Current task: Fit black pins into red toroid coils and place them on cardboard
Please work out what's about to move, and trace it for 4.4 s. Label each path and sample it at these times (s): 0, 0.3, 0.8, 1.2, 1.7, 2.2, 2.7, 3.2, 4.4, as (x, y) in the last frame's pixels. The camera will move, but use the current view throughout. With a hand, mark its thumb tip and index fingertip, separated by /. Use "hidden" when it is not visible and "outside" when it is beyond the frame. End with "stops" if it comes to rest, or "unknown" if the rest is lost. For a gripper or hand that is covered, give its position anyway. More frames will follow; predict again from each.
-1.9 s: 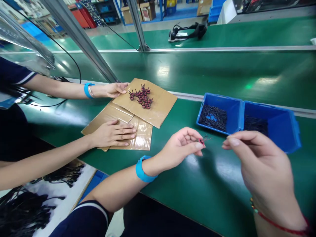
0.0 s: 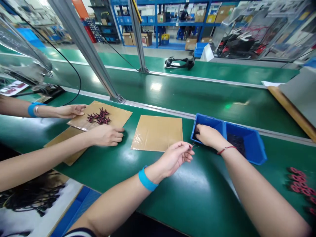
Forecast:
red toroid coil: (190, 147) (190, 146) (192, 149) (195, 153) (195, 153) (197, 154) (196, 152) (195, 150) (196, 155)
small black pin: hidden hidden hidden (204, 145) (205, 148) (204, 152) (201, 150) (198, 146) hidden
left hand: (190, 145)/(190, 148) (191, 144)/(191, 147) (192, 146)/(192, 148) (197, 150)/(197, 152) (197, 150)/(197, 154) (198, 150)/(198, 155) (196, 149)/(197, 152) (195, 148)/(196, 150) (196, 149)/(197, 155)
right hand: (197, 133)/(195, 132) (201, 129)/(197, 129) (212, 126)/(208, 126) (207, 143)/(204, 143) (212, 150)/(207, 148) (211, 152)/(205, 151) (208, 149)/(204, 141) (208, 146)/(207, 144) (209, 145)/(208, 144)

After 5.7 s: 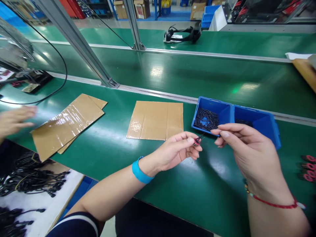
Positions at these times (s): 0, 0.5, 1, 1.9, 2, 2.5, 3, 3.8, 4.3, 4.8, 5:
red toroid coil: (197, 142) (175, 119) (154, 112) stops
red toroid coil: hidden hidden hidden (248, 183) (248, 183) (234, 173) (202, 147) (188, 131) (194, 139) stops
left hand: (196, 138)/(198, 141) (175, 122)/(177, 119) (154, 114)/(147, 102) (210, 174)/(212, 168) (220, 186)/(223, 174) (235, 179)/(236, 176) (210, 151)/(202, 143) (194, 134)/(187, 129) (199, 146)/(198, 139) (199, 144)/(193, 139) (196, 138)/(191, 136)
right hand: (218, 130)/(218, 127) (218, 127)/(216, 125) (227, 123)/(225, 120) (225, 128)/(218, 121) (224, 128)/(217, 121) (219, 133)/(222, 131) (222, 123)/(215, 119) (200, 116)/(197, 120) (200, 138)/(195, 139) (195, 138)/(191, 141) (196, 139)/(191, 140)

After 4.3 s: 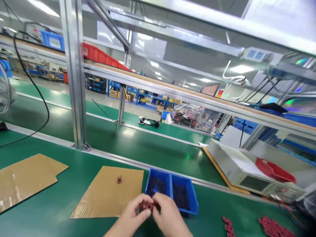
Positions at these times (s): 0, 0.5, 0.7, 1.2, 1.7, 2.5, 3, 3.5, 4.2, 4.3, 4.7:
left hand: (151, 212)/(153, 207) (151, 208)/(149, 207) (149, 203)/(147, 203) (151, 206)/(147, 202) (151, 212)/(149, 207) (151, 210)/(150, 206) (153, 213)/(152, 209) (153, 213)/(151, 209) (152, 207)/(149, 204) (151, 205)/(150, 203) (152, 205)/(152, 206)
right hand: (156, 207)/(151, 209) (151, 206)/(148, 212) (151, 207)/(147, 209) (157, 199)/(158, 204) (152, 205)/(151, 205) (160, 198)/(161, 198) (159, 196)/(160, 197) (158, 198)/(158, 199) (156, 201)/(154, 198) (158, 200)/(158, 196) (160, 197)/(160, 194)

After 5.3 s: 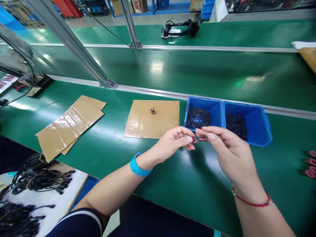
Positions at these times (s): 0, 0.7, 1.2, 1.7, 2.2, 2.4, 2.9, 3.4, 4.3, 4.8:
red toroid coil: (194, 140) (184, 129) (190, 137) (193, 142) (192, 140) (192, 139) (193, 138) (193, 137) (161, 122) (149, 111)
small black pin: hidden hidden (201, 124) (203, 135) (198, 140) (197, 135) (197, 136) (197, 136) hidden hidden
left hand: (196, 138)/(194, 138) (181, 124)/(184, 129) (189, 131)/(190, 138) (195, 135)/(192, 143) (194, 134)/(192, 141) (193, 133)/(192, 140) (192, 134)/(192, 137) (192, 134)/(190, 134) (161, 125)/(162, 124) (149, 115)/(146, 109)
right hand: (208, 133)/(202, 127) (195, 118)/(191, 120) (201, 119)/(203, 121) (205, 130)/(206, 131) (203, 134)/(197, 130) (201, 135)/(197, 129) (200, 136)/(198, 130) (196, 137)/(197, 136) unknown

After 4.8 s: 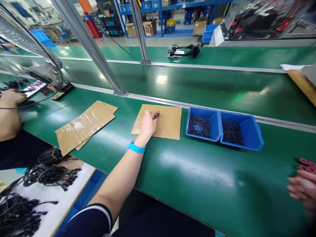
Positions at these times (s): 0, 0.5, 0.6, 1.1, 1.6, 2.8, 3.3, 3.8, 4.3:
bunch of red toroid coils: (306, 165) (306, 165) (306, 165) outside (289, 194) (203, 162) stops
left hand: (155, 120)/(153, 114) (183, 136)/(182, 131) (195, 154)/(197, 149) (199, 169)/(207, 161) (202, 169)/(207, 162) (191, 163)/(192, 155) (195, 152)/(194, 148) (193, 142)/(197, 141) (197, 146)/(193, 141)

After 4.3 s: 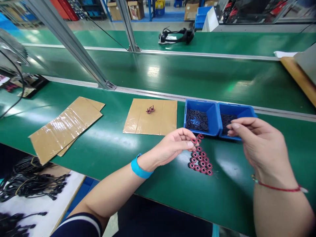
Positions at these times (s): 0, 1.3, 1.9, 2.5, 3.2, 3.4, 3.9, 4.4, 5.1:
red toroid coil: (195, 143) (196, 143) (193, 140) (196, 141) (196, 142) (196, 143) (192, 137) (196, 142) (196, 142)
left hand: (197, 145)/(192, 139) (199, 149)/(193, 142) (194, 137)/(196, 137) (198, 141)/(196, 141) (196, 140)/(195, 141) (197, 142)/(196, 142) (194, 138)/(194, 133) (198, 144)/(198, 140) (199, 145)/(199, 140)
right hand: (229, 123)/(231, 123) (198, 143)/(200, 144) (205, 136)/(206, 134) (199, 139)/(200, 142) (199, 141)/(197, 139) (198, 141)/(198, 144) (214, 132)/(217, 129) (206, 134)/(209, 132) (205, 135)/(208, 132)

